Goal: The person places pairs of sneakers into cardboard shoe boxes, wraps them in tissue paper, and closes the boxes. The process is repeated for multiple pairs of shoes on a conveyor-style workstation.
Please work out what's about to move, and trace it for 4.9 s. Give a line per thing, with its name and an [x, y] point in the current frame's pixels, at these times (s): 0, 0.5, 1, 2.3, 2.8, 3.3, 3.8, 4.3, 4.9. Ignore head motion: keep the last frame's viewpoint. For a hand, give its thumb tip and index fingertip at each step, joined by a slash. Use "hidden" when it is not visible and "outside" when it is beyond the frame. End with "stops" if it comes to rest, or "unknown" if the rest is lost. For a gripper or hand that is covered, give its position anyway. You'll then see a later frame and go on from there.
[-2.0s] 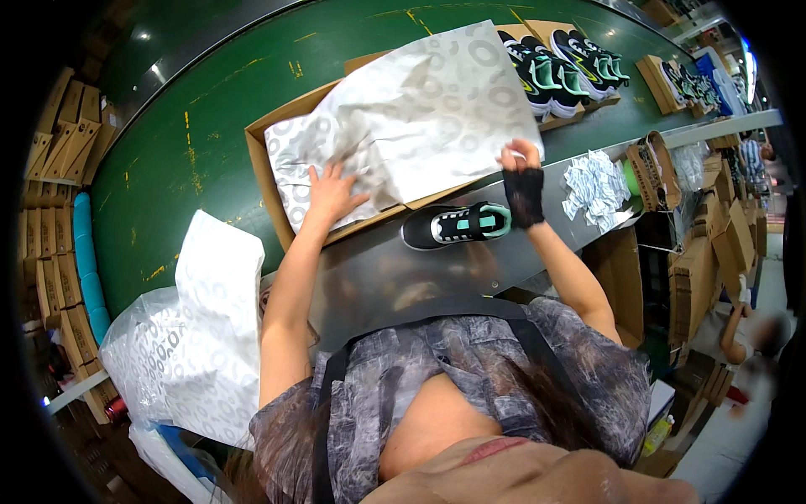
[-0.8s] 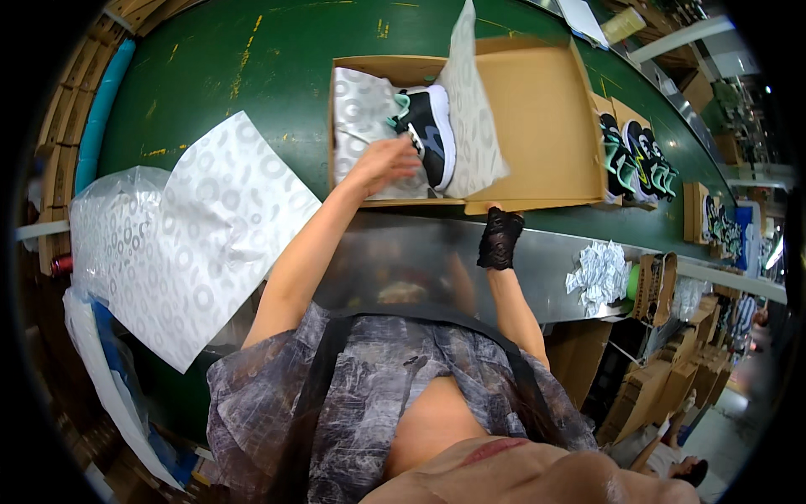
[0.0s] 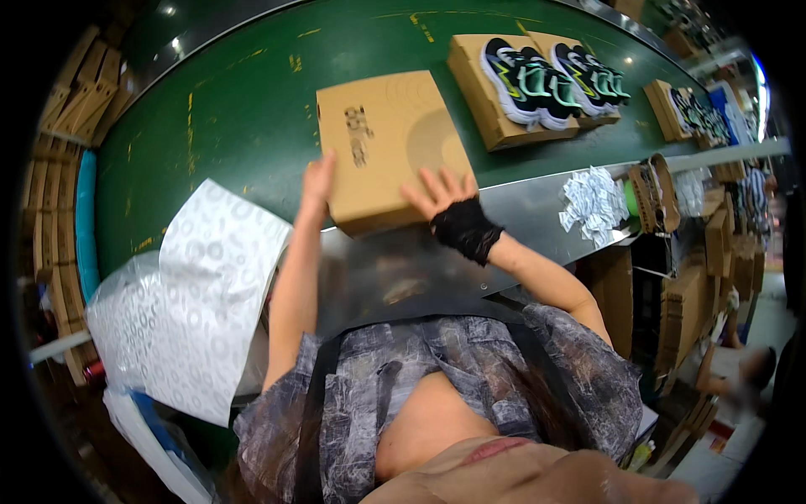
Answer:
cardboard shoe box: [390, 149] [431, 162] [435, 137] hidden hidden hidden hidden hidden hidden
cardboard shoe box: [506, 94] [506, 94] [506, 94] [514, 92] [466, 107] [501, 120] [528, 123] stops
black and mint sneaker: [511, 82] [511, 82] [511, 82] [450, 234] [439, 234] [439, 234] [439, 234] [439, 234] [430, 231]
patterned white tissue sheet: [214, 296] [214, 296] [214, 296] [214, 296] [214, 296] [214, 296] [214, 296] [201, 305] [328, 154]
small white desiccant packet: hidden hidden hidden hidden hidden hidden [555, 225] [520, 169] [470, 151]
left hand: [334, 154]/[342, 162] [373, 186]/[374, 184] [357, 188]/[377, 172] [419, 241]/[408, 219] [419, 200]/[406, 171] [443, 180]/[422, 179] [464, 167]/[453, 150] [270, 297]/[236, 277] [351, 202]/[351, 201]
right hand: [430, 217]/[410, 187] [422, 250]/[409, 232] [537, 111]/[542, 84] [486, 151]/[486, 134] [511, 123]/[527, 98] [569, 166]/[565, 167] [546, 234]/[548, 231] [510, 187]/[525, 164] [479, 249]/[484, 239]

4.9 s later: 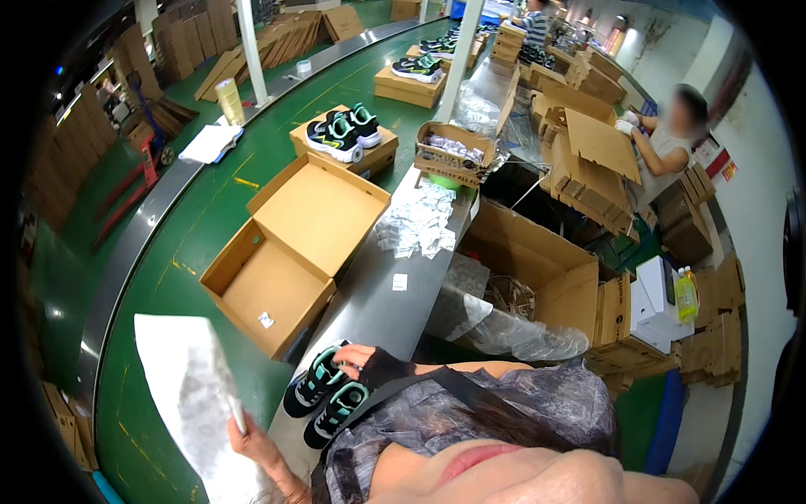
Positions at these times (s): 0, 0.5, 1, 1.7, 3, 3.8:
black and mint sneaker: [317, 379] [330, 368] stops
patterned white tissue sheet: [201, 403] [282, 330] [293, 284] [291, 273] [304, 290] [275, 292]
left hand: [243, 417]/[242, 416] [324, 353]/[322, 346] [330, 324]/[329, 320] [320, 312]/[323, 321] [320, 322]/[330, 320] [308, 318]/[306, 304]
right hand: [341, 368]/[335, 360] [362, 353]/[358, 344] [376, 345]/[370, 323] [373, 339]/[369, 322] [364, 323]/[355, 316] [326, 341]/[312, 320]

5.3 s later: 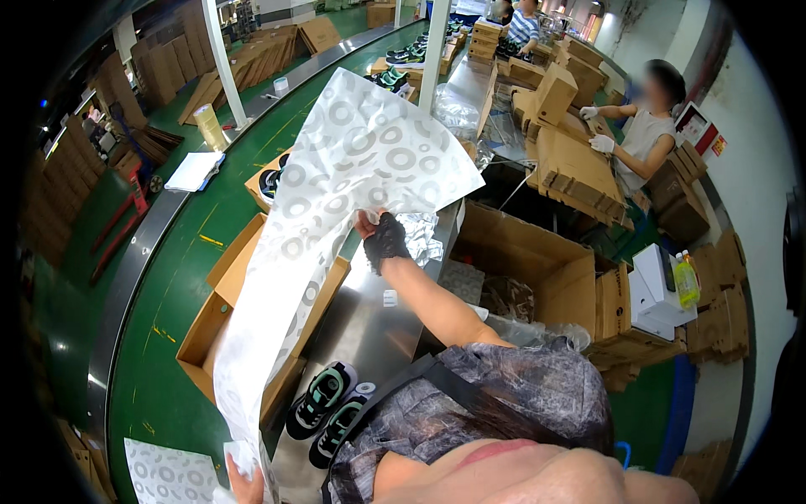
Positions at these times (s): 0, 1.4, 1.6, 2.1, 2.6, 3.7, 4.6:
cardboard shoe box: [246, 321] [246, 321] [246, 321] [246, 321] [246, 321] [246, 321] [229, 367]
black and mint sneaker: [320, 399] [320, 399] [320, 399] [320, 399] [320, 399] [304, 413] [226, 363]
black and mint sneaker: [341, 428] [341, 428] [344, 431] [289, 441] hidden hidden hidden
patterned white tissue sheet: [302, 239] [288, 294] [294, 304] [261, 340] [227, 351] [217, 399] [217, 399]
left hand: [240, 453]/[236, 450] [235, 437]/[239, 437] [233, 429]/[237, 427] [196, 436]/[200, 439] [194, 396]/[209, 388] [290, 433]/[272, 422] [216, 394]/[226, 388]
right hand: [380, 211]/[375, 211] [365, 394]/[348, 381] [385, 408]/[380, 399] [322, 429]/[319, 418] [252, 421]/[242, 411] [325, 415]/[303, 405] [290, 359]/[283, 346]

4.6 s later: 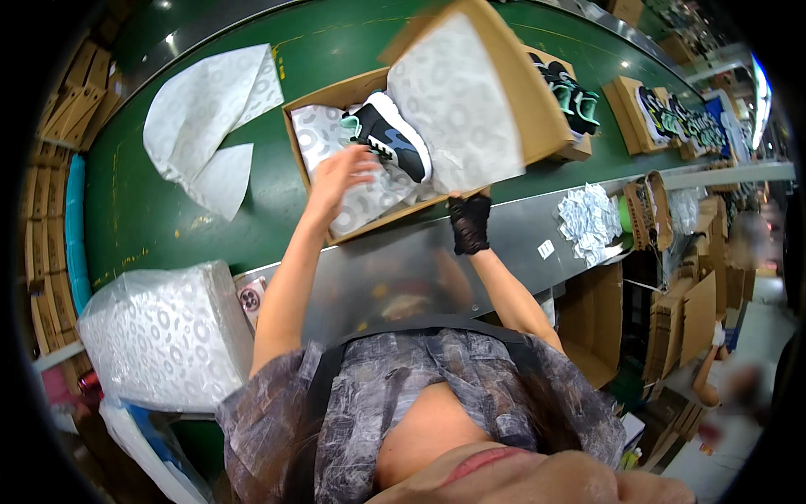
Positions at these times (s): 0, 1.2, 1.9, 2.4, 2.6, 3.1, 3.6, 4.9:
cardboard shoe box: [397, 145] [180, 221] hidden hidden hidden hidden hidden hidden
cardboard shoe box: [560, 107] [560, 107] [560, 107] [560, 107] [560, 107] [560, 107] [560, 107] [453, 154]
black and mint sneaker: [557, 91] [557, 91] [557, 91] [557, 91] [557, 91] [499, 92] [467, 244] [437, 248]
black and mint sneaker: [578, 100] [578, 100] [578, 100] [578, 100] [578, 100] [546, 96] [475, 288] hidden
small white desiccant packet: [545, 249] [541, 240] [539, 246] [530, 243] [422, 222] [348, 261] [363, 200] [434, 203]
left hand: [346, 149]/[355, 152] [237, 242]/[241, 231] [217, 233]/[205, 228] [527, 235]/[521, 243] [427, 218]/[418, 217] [351, 263]/[342, 259] [364, 197]/[359, 186] [259, 65]/[230, 58]
right hand: [446, 198]/[451, 182] [525, 245]/[532, 232] [538, 250]/[539, 244] [533, 251]/[526, 246] [515, 236]/[518, 224] [504, 127]/[505, 102] [502, 284]/[503, 277] [574, 189]/[582, 172]

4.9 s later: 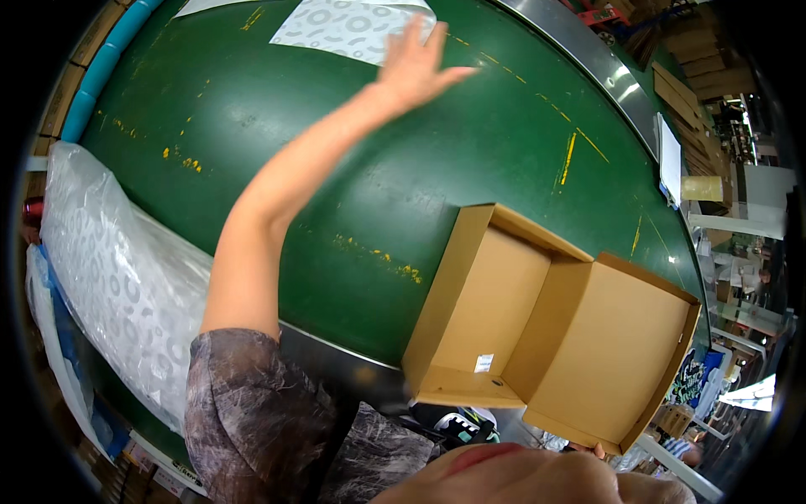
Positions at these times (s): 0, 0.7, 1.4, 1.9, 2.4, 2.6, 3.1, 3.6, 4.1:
cardboard shoe box: [535, 328] [538, 319] [537, 329] [577, 395] [588, 403] [609, 490] stops
patterned white tissue sheet: [346, 28] [346, 28] [362, 18] [561, 253] [602, 289] [629, 370] [626, 406] [624, 383] [584, 380]
left hand: [465, 72]/[440, 24] [381, 67]/[363, 62] [385, 54]/[382, 54] [456, 325]/[459, 295] [453, 332]/[471, 308] [529, 382]/[539, 358] [570, 472]/[576, 448] [555, 238]/[550, 220] [435, 326]/[423, 314]
right hand: [590, 439]/[603, 422] [589, 439]/[600, 419] [596, 437]/[601, 420] [580, 436]/[584, 421] [566, 388]/[558, 378] [559, 438]/[539, 428] [610, 430]/[612, 415] [616, 441]/[626, 426] [636, 390]/[654, 395]

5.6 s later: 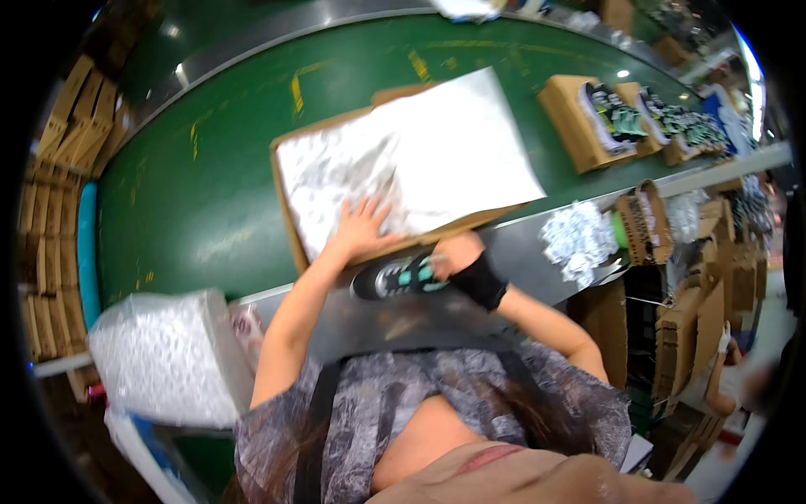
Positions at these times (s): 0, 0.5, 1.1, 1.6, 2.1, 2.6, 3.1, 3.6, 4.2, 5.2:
cardboard shoe box: [384, 176] [384, 176] [375, 179] [357, 180] [419, 197] [446, 199] [265, 225] hidden hidden hidden
cardboard shoe box: [584, 123] [584, 123] [584, 123] [584, 123] [584, 123] [584, 123] [584, 123] [584, 123] [584, 123] [567, 139]
black and mint sneaker: [401, 277] [380, 283] [363, 182] hidden hidden hidden hidden hidden hidden hidden
black and mint sneaker: [604, 117] [604, 117] [604, 117] [604, 117] [604, 117] [604, 117] [604, 117] [594, 118] [547, 190] [503, 258]
black and mint sneaker: [623, 116] [623, 116] [623, 116] [623, 116] [623, 116] [623, 116] [623, 116] [620, 116] [570, 165] [514, 294]
left hand: [398, 237]/[385, 205] [389, 314]/[377, 271] [361, 176]/[363, 192] [300, 203]/[316, 210] [362, 211]/[366, 215] [384, 208]/[397, 209] [252, 304]/[260, 273] [226, 446]/[231, 427] [374, 247]/[359, 237] [537, 207]/[525, 177]
right hand: [433, 266]/[435, 245] [389, 303]/[383, 275] [439, 231]/[433, 233] [414, 231]/[390, 211] [413, 283]/[406, 246] [417, 285]/[411, 258] [582, 181]/[593, 167] [589, 139]/[598, 127] [563, 215]/[568, 194] [627, 143]/[628, 124]

